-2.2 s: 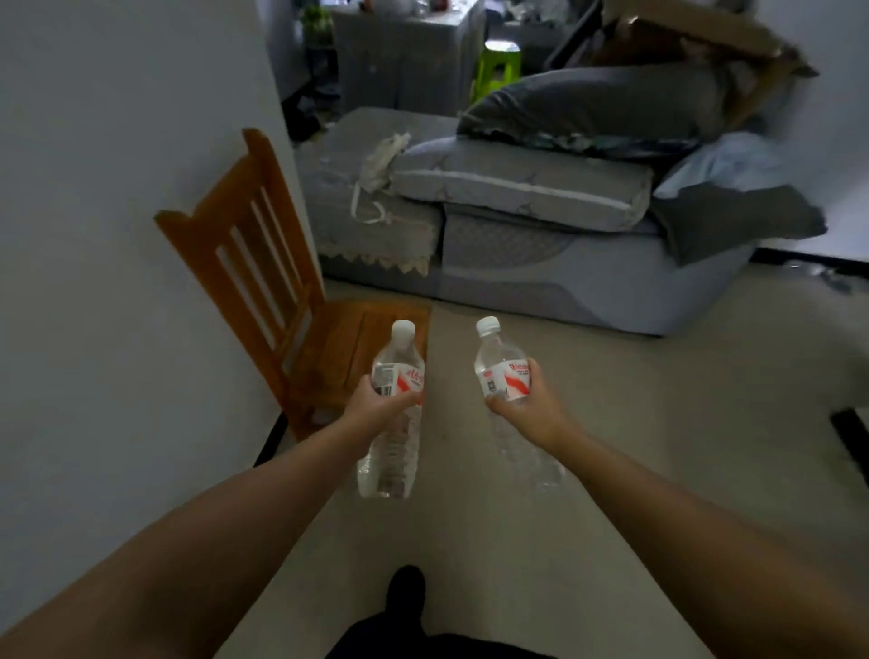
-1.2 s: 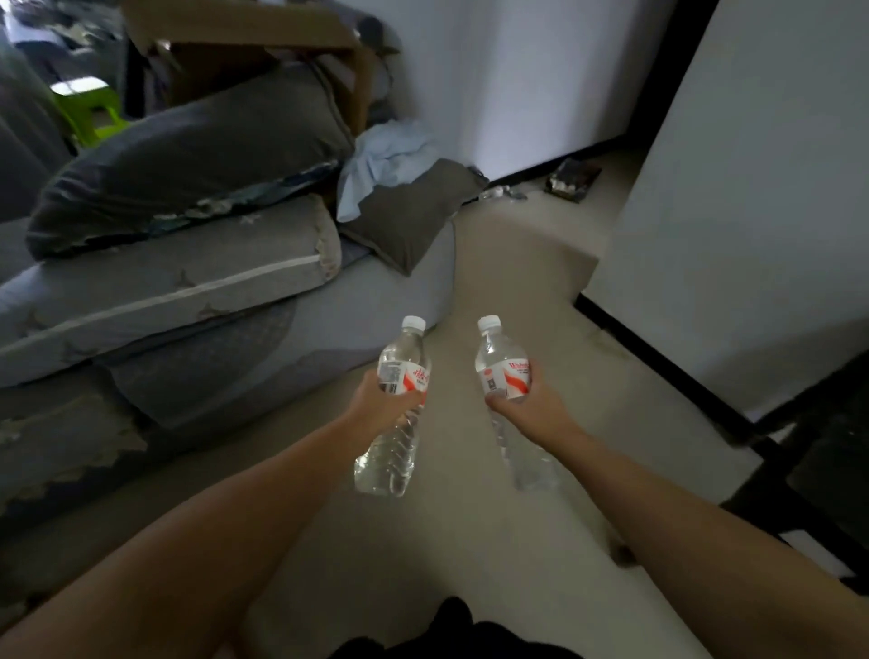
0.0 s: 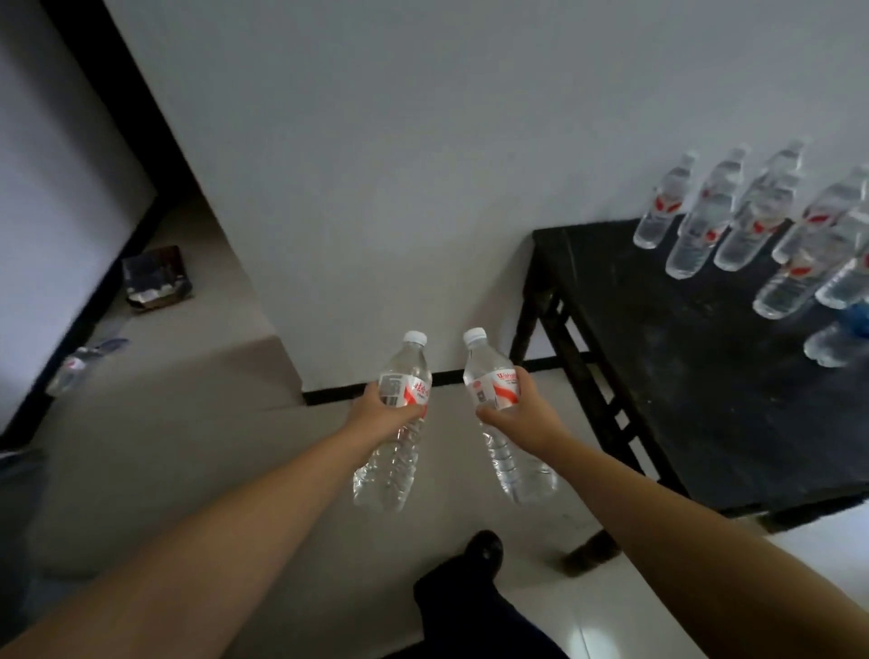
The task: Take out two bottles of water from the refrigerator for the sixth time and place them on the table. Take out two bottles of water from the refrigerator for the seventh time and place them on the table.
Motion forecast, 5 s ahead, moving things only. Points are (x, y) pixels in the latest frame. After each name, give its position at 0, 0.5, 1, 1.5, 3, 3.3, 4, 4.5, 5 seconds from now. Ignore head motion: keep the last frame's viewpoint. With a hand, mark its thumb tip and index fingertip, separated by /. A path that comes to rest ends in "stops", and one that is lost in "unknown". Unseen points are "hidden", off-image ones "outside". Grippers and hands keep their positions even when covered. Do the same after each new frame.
clear water bottle with red-white label: (394, 423) (502, 287) (612, 243) (729, 259) (740, 261) (740, 261) hidden hidden hidden
clear water bottle with red-white label: (506, 417) (596, 301) (688, 290) (795, 303) (799, 305) (799, 305) hidden hidden hidden
left hand: (427, 408)/(399, 390) (530, 276)/(510, 265) (639, 240)/(633, 234) (737, 266)/(744, 249) (678, 266)/(678, 268) (615, 240)/(614, 243) (455, 249)/(447, 249) (323, 366)/(328, 366) (142, 638)/outside
right hand: (476, 409)/(504, 370) (572, 288)/(607, 269) (672, 269)/(726, 275) (769, 292)/(823, 305) (699, 298)/(695, 302) (651, 262)/(642, 270) (499, 232)/(502, 240) (357, 301)/(364, 305) (166, 501)/(187, 482)

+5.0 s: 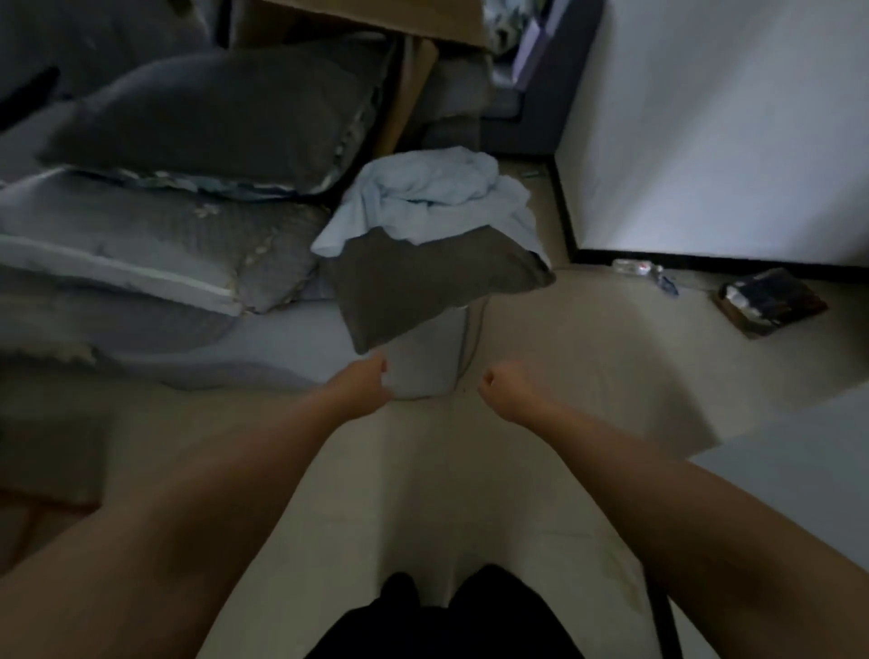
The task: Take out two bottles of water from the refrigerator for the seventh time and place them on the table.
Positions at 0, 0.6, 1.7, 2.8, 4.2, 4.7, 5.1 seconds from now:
left hand: (390, 389)/(383, 368) (235, 396)/(219, 394) outside unknown
right hand: (484, 385)/(496, 400) (311, 316)/(325, 320) outside unknown

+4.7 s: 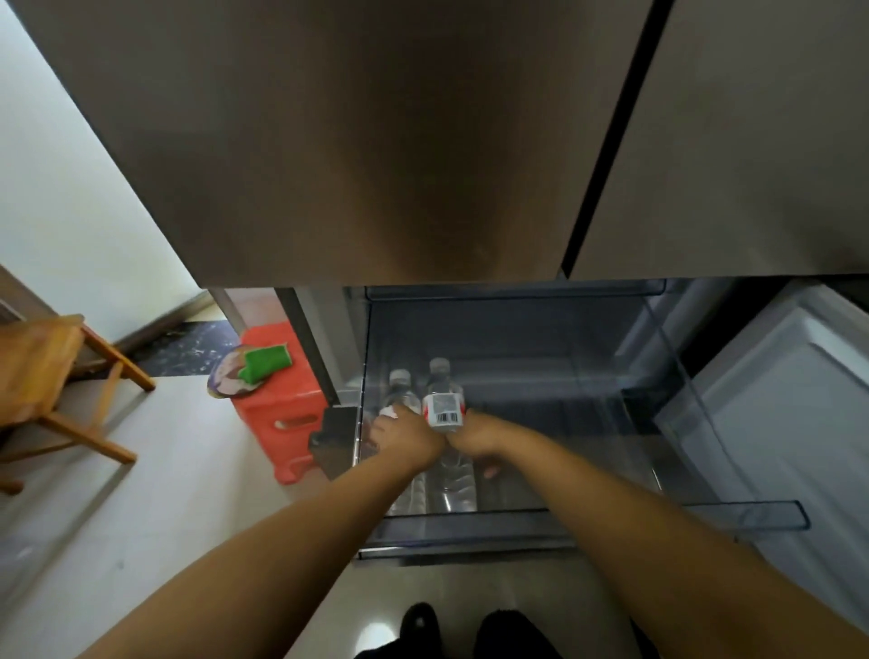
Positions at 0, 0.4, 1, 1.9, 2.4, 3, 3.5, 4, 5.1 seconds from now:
clear water bottle with red-white label: (402, 442) (424, 444) (420, 443) (534, 402) (603, 461) outside outside hidden hidden
clear water bottle with red-white label: (448, 438) (461, 440) (457, 439) (575, 395) (674, 459) outside outside hidden hidden
left hand: (441, 431)/(392, 405) (410, 436)/(405, 426) (451, 447)/(388, 426) (527, 369)/(528, 390) (636, 422)/(633, 437) outside outside unknown
right hand: (428, 429)/(437, 432) (447, 435)/(465, 427) (438, 438)/(467, 420) (586, 356)/(550, 384) (680, 427)/(641, 418) outside unknown

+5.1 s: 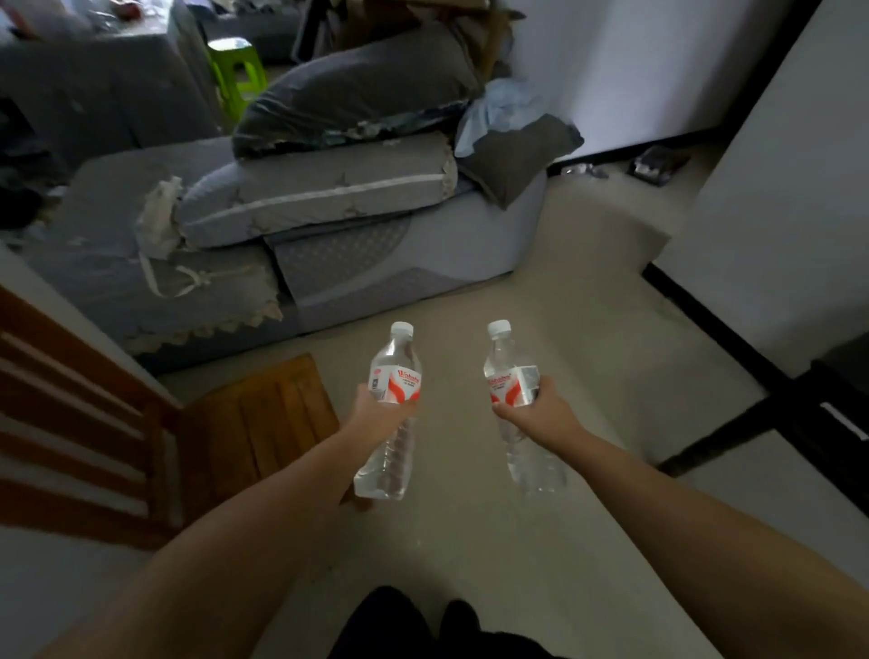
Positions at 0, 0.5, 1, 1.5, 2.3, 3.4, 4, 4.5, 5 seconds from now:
clear water bottle with red-white label: (388, 412) (450, 270) (539, 220) (659, 201) (848, 185) outside outside stops
clear water bottle with red-white label: (521, 408) (550, 283) (615, 258) (733, 234) outside outside outside stops
left hand: (417, 398)/(383, 389) (477, 266)/(459, 264) (561, 226)/(554, 224) (679, 206)/(666, 207) (868, 191)/(860, 191) outside outside outside outside
right hand: (494, 404)/(520, 386) (532, 282)/(549, 281) (599, 252)/(623, 264) (718, 227)/(744, 245) outside outside outside outside outside

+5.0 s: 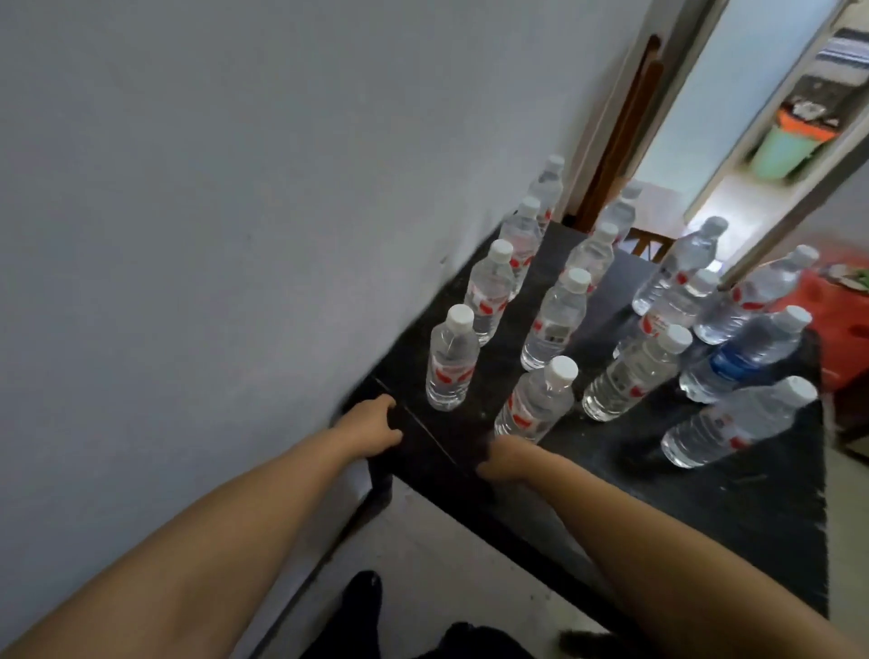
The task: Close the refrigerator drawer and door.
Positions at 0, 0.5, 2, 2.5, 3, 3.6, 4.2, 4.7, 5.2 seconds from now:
left hand: (401, 432)/(392, 403) (309, 638)/(273, 614) unknown
right hand: (478, 467)/(489, 460) (379, 531)/(363, 509) unknown

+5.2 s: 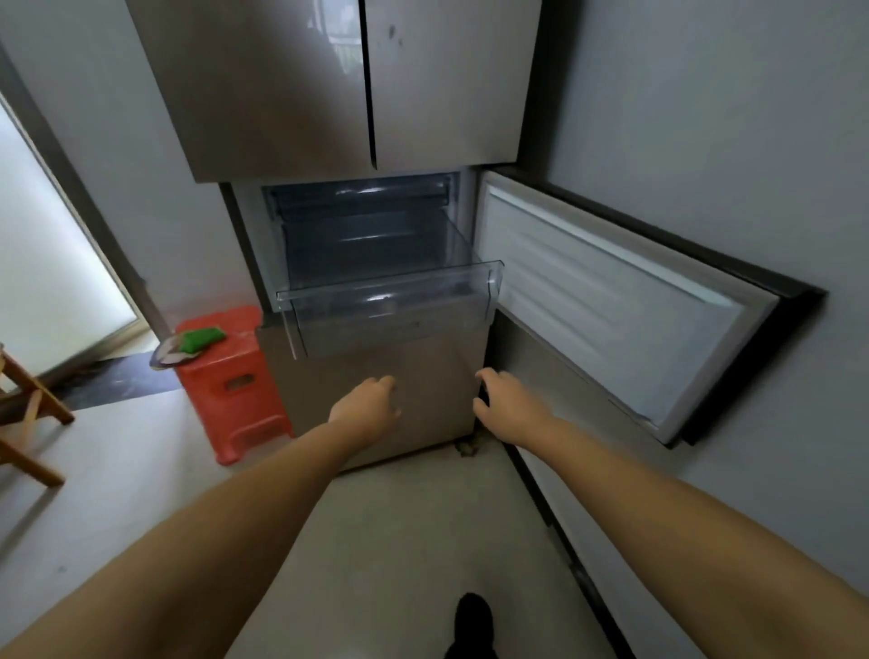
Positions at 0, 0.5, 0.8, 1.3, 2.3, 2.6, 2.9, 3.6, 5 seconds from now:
clear plastic refrigerator drawer: (383, 283) (383, 283) (388, 274) (380, 257) (364, 244) (364, 244) (364, 244) (364, 244) hidden
refrigerator compartment door with white lining: (627, 302) (627, 302) (627, 302) (627, 302) (627, 302) (627, 302) (598, 303) (522, 335) (399, 241)
left hand: (399, 405)/(394, 382) (391, 338)/(383, 313) (374, 339)/(368, 303) (351, 299)/(351, 262) (402, 255)/(401, 244) (526, 203)/(529, 193) (607, 221)/(613, 207) (523, 226)/(523, 222) (296, 233)/(281, 189)
right hand: (473, 394)/(477, 373) (455, 313)/(453, 302) (441, 319)/(434, 290) (416, 280)/(413, 254) (439, 233)/(439, 221) (540, 196)/(535, 195) (663, 229)/(667, 245) (549, 258)/(543, 273) (354, 231)/(333, 188)

